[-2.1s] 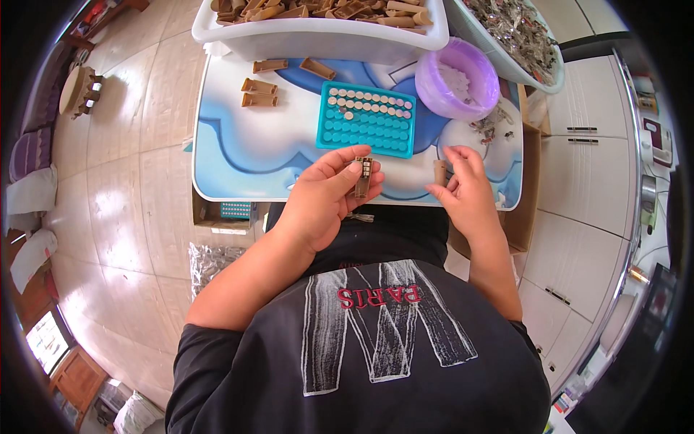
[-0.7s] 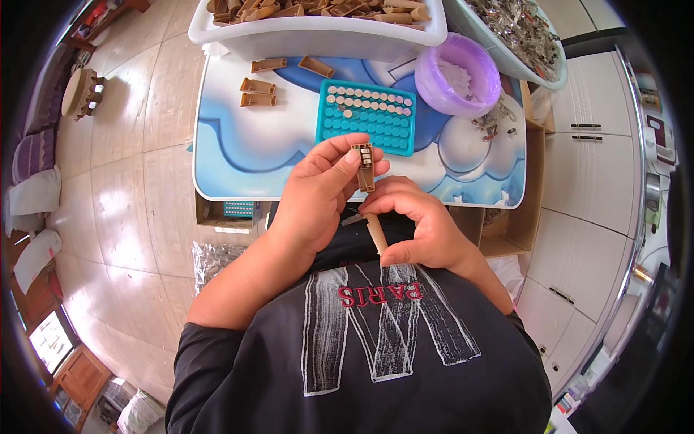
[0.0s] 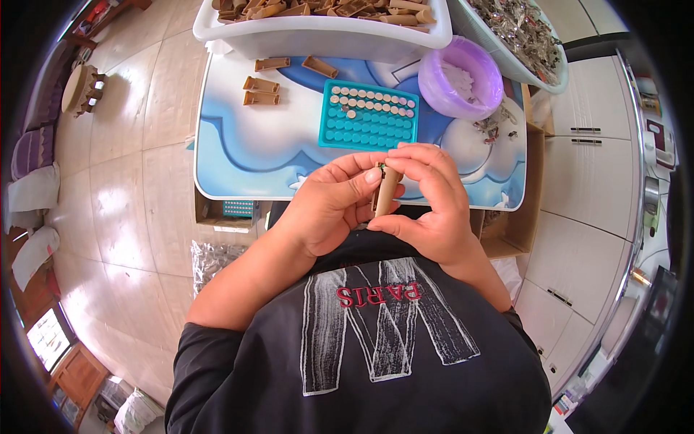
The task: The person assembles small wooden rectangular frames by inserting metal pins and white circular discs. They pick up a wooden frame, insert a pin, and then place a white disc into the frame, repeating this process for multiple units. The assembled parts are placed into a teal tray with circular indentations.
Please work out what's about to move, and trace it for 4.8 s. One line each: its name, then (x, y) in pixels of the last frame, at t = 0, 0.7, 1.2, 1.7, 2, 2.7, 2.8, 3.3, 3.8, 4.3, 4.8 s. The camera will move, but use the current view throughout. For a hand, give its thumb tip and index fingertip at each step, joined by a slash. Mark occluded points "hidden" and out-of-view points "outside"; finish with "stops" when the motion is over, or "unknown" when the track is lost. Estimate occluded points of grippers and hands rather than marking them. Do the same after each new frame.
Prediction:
brown casing half with batteries: (377, 191) (381, 191) (389, 191) (387, 184) (381, 185) (372, 178) (373, 176) (371, 174) (368, 174) stops
brown rounded casing cover: (387, 191) (385, 191) (394, 187) (394, 180) (384, 183) (375, 178) (375, 176) (373, 174) (370, 174) stops
left hand: (375, 167)/(392, 159) (378, 174)/(392, 162) (392, 201)/(388, 177) (387, 180)/(394, 175) (382, 170)/(396, 163) (371, 161)/(385, 156) (371, 159)/(385, 156) (369, 155)/(383, 152) (366, 157)/(380, 152) (365, 159)/(378, 154) (356, 156)/(375, 150)
right hand: (374, 225)/(397, 164) (374, 221)/(395, 164) (400, 191)/(400, 169) (403, 177)/(401, 160) (469, 81)/(468, 76) (442, 74)/(437, 71) (440, 75)/(436, 73) (440, 77)/(432, 73) (463, 77)/(444, 60) (465, 64)/(455, 56) (456, 111)/(449, 93)

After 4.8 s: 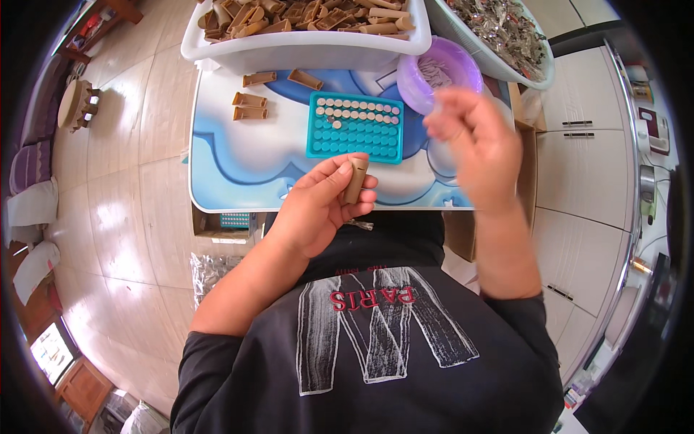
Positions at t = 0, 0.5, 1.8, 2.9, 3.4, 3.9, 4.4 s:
brown casing half with batteries: (352, 181) (358, 187) (365, 195) (534, 202) hidden hidden hidden
brown rounded casing cover: (355, 181) (360, 187) (367, 195) (534, 201) hidden hidden hidden
small white plastic tab: (434, 110) (377, 176) (378, 186) hidden hidden hidden hidden
brown open casing half: hidden hidden hidden hidden hidden (334, 13) (336, 170)
small wired circuit component: hidden hidden hidden hidden (474, 122) (481, 130) (550, 144)
tangle of wired components: (475, 126) (475, 126) (475, 126) (475, 126) (475, 126) (478, 123) (498, 123)
left hand: (344, 165)/(363, 158) (350, 167)/(367, 164) (360, 176)/(373, 173) (333, 54)/(325, 42) (349, 12)/(331, 5) outside (344, 137)/(354, 144)
right hand: (439, 116)/(432, 99) (394, 186)/(391, 171) (385, 191)/(392, 186) (561, 201)/(538, 189) (515, 208)/(518, 211) (480, 141)/(484, 136) (541, 148)/(546, 143)

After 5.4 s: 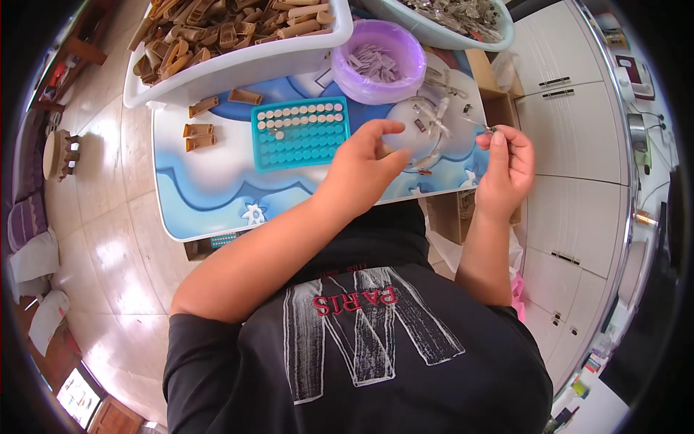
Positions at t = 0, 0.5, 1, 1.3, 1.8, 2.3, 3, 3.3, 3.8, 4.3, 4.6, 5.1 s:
brown open casing half: (382, 150) (396, 132) (391, 140) (392, 141) (402, 153) (399, 157) (355, 177) (333, 188) (295, 207) (301, 213) (305, 212) (295, 199)
small wired circuit component: (486, 129) (455, 174) (426, 149) (449, 145) (470, 147) (483, 178) (432, 184) (373, 167) (312, 229) (310, 203) (310, 203) (304, 237)
tangle of wired components: (433, 128) (425, 151) (424, 160) (430, 161) (436, 183) (431, 172) hidden hidden hidden hidden hidden hidden
left hand: (404, 153)/(396, 135) (418, 129)/(415, 131) (414, 138)/(414, 139) (413, 137)/(414, 131) (426, 162)/(436, 158) (418, 163)/(426, 151) (395, 206)/(411, 186) (314, 168)/(332, 140) (330, 196)/(328, 206) (332, 204)/(327, 209) (331, 206)/(326, 208) (283, 170)/(304, 168)
right hand: (496, 136)/(499, 127) (464, 161)/(463, 151) (429, 158)/(432, 147) (444, 152)/(445, 148) (458, 150)/(458, 141) (468, 176)/(470, 171) (424, 186)/(430, 173) (386, 181)/(388, 173) (336, 231)/(341, 220) (342, 192)/(346, 186) (340, 193)/(344, 187) (343, 200)/(345, 194)

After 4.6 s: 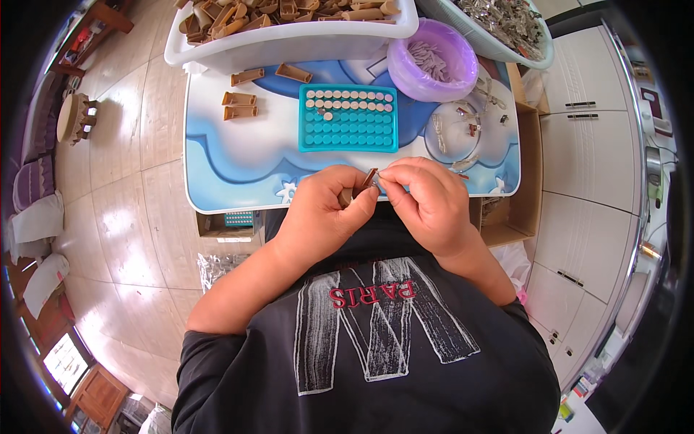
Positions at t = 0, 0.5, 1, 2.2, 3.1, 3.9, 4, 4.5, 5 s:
brown open casing half: (346, 196) (339, 182) (355, 189) (354, 186) (338, 158) (337, 174) (328, 172) (324, 172) (322, 168)
small wired circuit component: (372, 184) (371, 216) (354, 188) (354, 189) (352, 213) (332, 216) (323, 210) stops
silver button cell: (327, 116) (327, 116) (327, 116) (327, 116) (327, 116) (327, 116) (327, 116) (327, 116) (331, 132)
left hand: (375, 193)/(367, 195) (332, 150)/(352, 152) (337, 155)/(368, 156) (351, 163)/(367, 158) (323, 145)/(334, 132) (323, 155)/(336, 148) (316, 153)/(328, 146) (311, 154)/(325, 148) (308, 150)/(321, 146)
right hand: (388, 181)/(394, 176) (390, 188)/(394, 182) (370, 176)/(371, 170) (371, 174)/(377, 169) (356, 189)/(367, 170) (350, 194)/(351, 181) (357, 174)/(361, 160) (371, 171)/(374, 164) (343, 137)/(343, 131)

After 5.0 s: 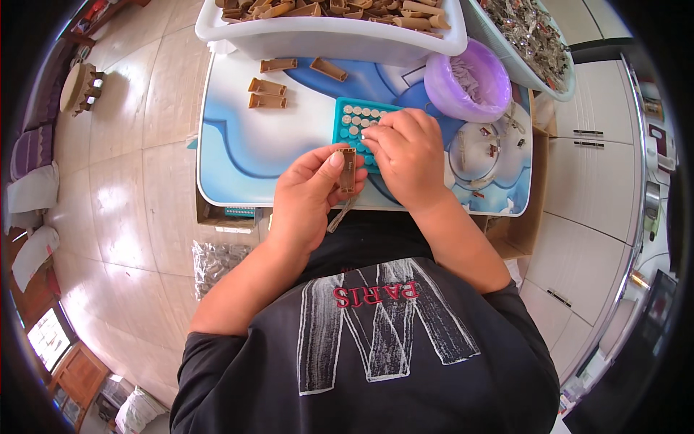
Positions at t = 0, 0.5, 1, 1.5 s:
silver button cell: (363, 137) (350, 156) stops
right hand: (371, 142)/(373, 136) (365, 158)/(368, 150) (367, 145)/(373, 139) (376, 138)/(381, 129)

